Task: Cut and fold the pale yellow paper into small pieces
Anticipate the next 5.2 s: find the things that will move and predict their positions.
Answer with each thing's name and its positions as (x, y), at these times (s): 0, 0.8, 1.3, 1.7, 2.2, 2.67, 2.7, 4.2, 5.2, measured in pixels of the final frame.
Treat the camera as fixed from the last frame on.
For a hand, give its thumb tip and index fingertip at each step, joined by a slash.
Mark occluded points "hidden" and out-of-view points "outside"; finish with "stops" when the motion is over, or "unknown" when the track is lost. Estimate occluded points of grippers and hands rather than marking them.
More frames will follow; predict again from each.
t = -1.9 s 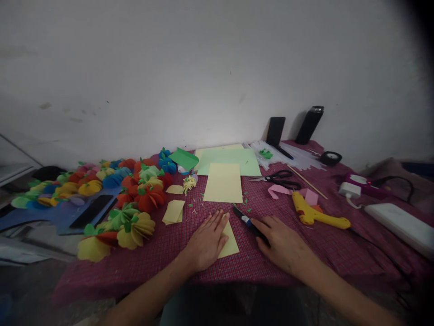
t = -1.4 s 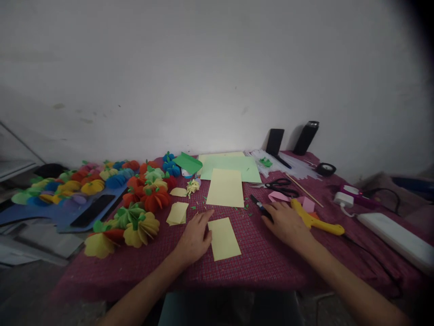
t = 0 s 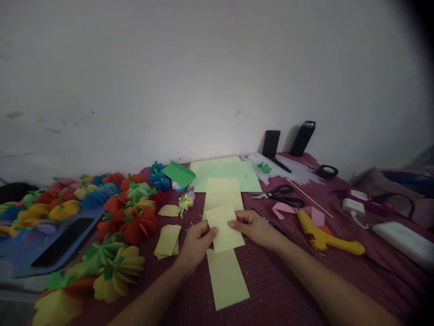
small pale yellow paper: (224, 228) (219, 230) (218, 230) (219, 230) (215, 237) (216, 237) (216, 236) (225, 244) (229, 248)
left hand: (219, 228)/(223, 224) (216, 228)/(212, 215) (217, 229)/(210, 213) (209, 222)/(210, 216) (220, 232)/(221, 231) (214, 228)/(220, 228) (214, 228)/(220, 228) (221, 234)/(227, 243) (224, 237)/(225, 248)
right hand: (231, 224)/(228, 229) (233, 220)/(224, 217) (228, 227)/(236, 239) (229, 227)/(237, 239) (226, 234)/(232, 245) (226, 233)/(230, 244) (226, 233)/(230, 244) (228, 230)/(229, 235) (230, 233)/(230, 237)

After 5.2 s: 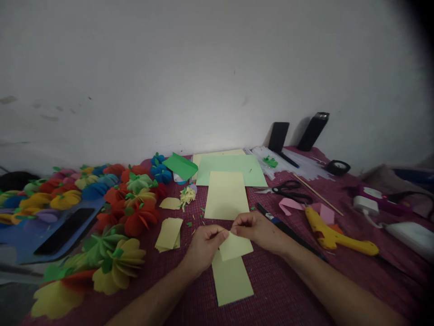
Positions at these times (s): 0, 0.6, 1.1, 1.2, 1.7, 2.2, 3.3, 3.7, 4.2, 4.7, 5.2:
small pale yellow paper: (234, 244) (227, 235) (226, 232) (226, 230) (227, 242) (234, 252) (222, 241) (232, 254) (231, 230) (187, 222) (174, 233)
left hand: (228, 232)/(229, 244) (220, 223)/(224, 233) (219, 221)/(225, 224) (223, 225)/(226, 221) (224, 230)/(227, 238) (229, 238)/(230, 248) (218, 228)/(212, 246) (229, 238)/(229, 250) (221, 227)/(223, 224) (187, 218)/(188, 218) (164, 226)/(170, 210)
right hand: (234, 228)/(234, 233) (236, 223)/(240, 237) (237, 232)/(241, 239) (237, 230)/(242, 238) (234, 232)/(234, 236) (235, 234)/(234, 240) (245, 218)/(246, 225) (233, 236)/(232, 241) (240, 218)/(239, 224) (232, 229)/(228, 223) (230, 232)/(228, 234)

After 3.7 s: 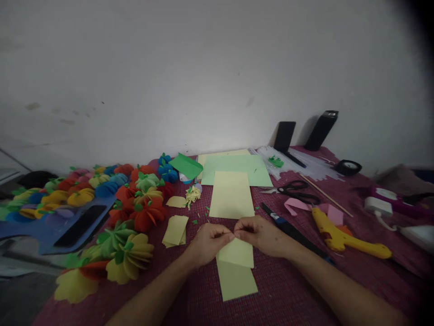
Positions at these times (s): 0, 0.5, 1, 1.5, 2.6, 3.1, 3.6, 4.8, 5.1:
small pale yellow paper: (236, 251) (235, 228) (192, 219) (180, 229) hidden (175, 230) stops
small pale yellow paper: (237, 278) (237, 278) (237, 278) (237, 278) (237, 278) (237, 278) (237, 269) (229, 235) (231, 237)
left hand: (233, 236)/(233, 248) (226, 224)/(227, 222) (193, 215)/(193, 215) (171, 223)/(176, 208) (201, 233)/(189, 213) (221, 253)/(220, 230) (223, 256)/(225, 240) (225, 227)/(226, 220) (225, 228)/(229, 223)
right hand: (237, 234)/(237, 239) (244, 216)/(243, 222) (236, 227)/(232, 221) (234, 230)/(232, 232) (236, 248)/(233, 239) (239, 246)/(235, 243) (239, 250)/(234, 242) (236, 226)/(231, 228) (239, 224)/(229, 223)

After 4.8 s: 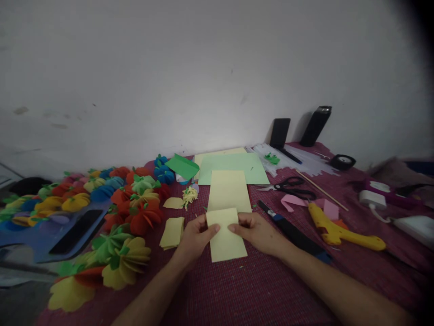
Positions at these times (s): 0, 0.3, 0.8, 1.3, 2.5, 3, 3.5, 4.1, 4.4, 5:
left hand: (222, 226)/(223, 220) (221, 227)/(226, 222) (215, 220)/(221, 216) (221, 226)/(226, 228) (221, 226)/(225, 221) (227, 230)/(226, 231) (220, 224)/(224, 226) (221, 226)/(228, 227) (221, 227)/(228, 227) (223, 226)/(228, 236)
right hand: (232, 226)/(228, 228) (236, 223)/(226, 222) (244, 224)/(226, 228) (244, 228)/(227, 232) (232, 229)/(239, 236) (230, 235)/(238, 241) unknown

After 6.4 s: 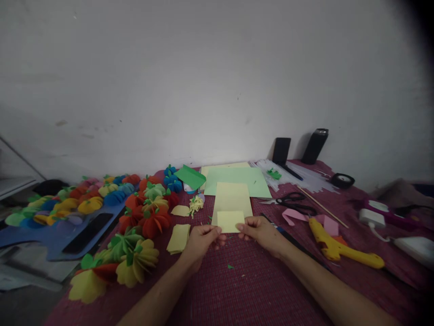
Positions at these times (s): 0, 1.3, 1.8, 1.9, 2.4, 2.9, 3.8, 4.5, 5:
small pale yellow paper: (231, 222) (225, 239) (226, 249) (226, 249) (226, 256) (225, 263) (230, 247) (234, 254) (231, 250)
left hand: (221, 227)/(224, 234) (221, 229)/(227, 236) (228, 239)/(230, 246) (228, 239)/(231, 247) (230, 243)/(231, 251) (231, 244)/(232, 252) (226, 238)/(230, 248) (231, 242)/(230, 255) (228, 240)/(231, 249)
right hand: (238, 225)/(240, 235) (231, 243)/(233, 251) (233, 253)/(237, 262) (233, 253)/(237, 262) (235, 261)/(239, 268) (234, 266)/(239, 275) (237, 251)/(239, 258) (236, 238)/(237, 244) (236, 232)/(236, 237)

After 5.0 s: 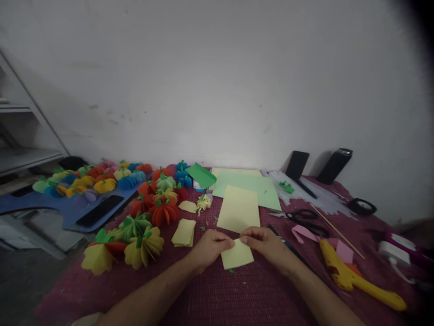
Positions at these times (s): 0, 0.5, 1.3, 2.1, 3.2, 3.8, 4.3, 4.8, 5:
small pale yellow paper: (237, 254) (242, 259) (242, 237) (242, 229) (242, 231) (241, 234) (232, 243) stops
left hand: (235, 243)/(236, 253) (236, 245)/(236, 255) (234, 236)/(234, 249) (235, 245)/(237, 239) (237, 243)/(239, 235) (234, 234)/(238, 238) (235, 236)/(237, 238) stops
right hand: (244, 237)/(243, 242) (244, 240)/(243, 246) (252, 227)/(249, 233) (250, 234)/(250, 243) (249, 236)/(250, 245) (248, 239)/(249, 247) (239, 250)/(242, 259) stops

